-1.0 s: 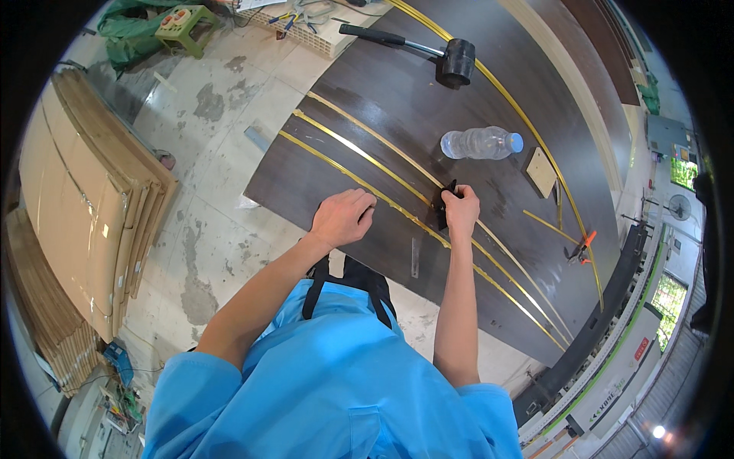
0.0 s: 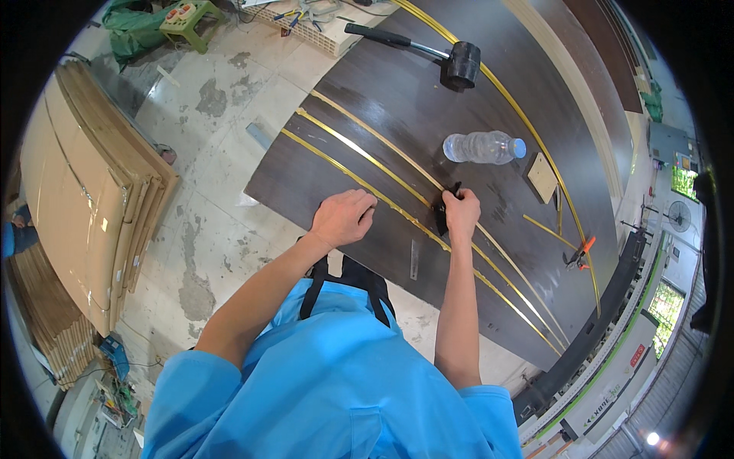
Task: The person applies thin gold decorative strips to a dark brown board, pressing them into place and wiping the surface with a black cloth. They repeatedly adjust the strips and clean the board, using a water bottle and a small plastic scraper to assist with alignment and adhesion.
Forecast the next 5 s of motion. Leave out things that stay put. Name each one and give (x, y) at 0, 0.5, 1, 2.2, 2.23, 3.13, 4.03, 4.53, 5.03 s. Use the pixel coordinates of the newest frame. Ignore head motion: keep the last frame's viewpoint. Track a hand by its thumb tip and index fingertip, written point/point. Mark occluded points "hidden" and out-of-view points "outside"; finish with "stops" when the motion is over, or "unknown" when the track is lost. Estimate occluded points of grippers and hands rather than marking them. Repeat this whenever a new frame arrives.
black cloth: (445, 207) (455, 210) (455, 225) (451, 218) (453, 219) (454, 212) (462, 211) (455, 206) (420, 182)
right hand: (448, 193)/(455, 197) (455, 207)/(462, 208) (454, 209)/(462, 211) (455, 208)/(459, 208) (457, 208)/(462, 210) (455, 208)/(461, 209) (456, 207)/(463, 209) (454, 204)/(460, 207) (421, 182)/(428, 181)

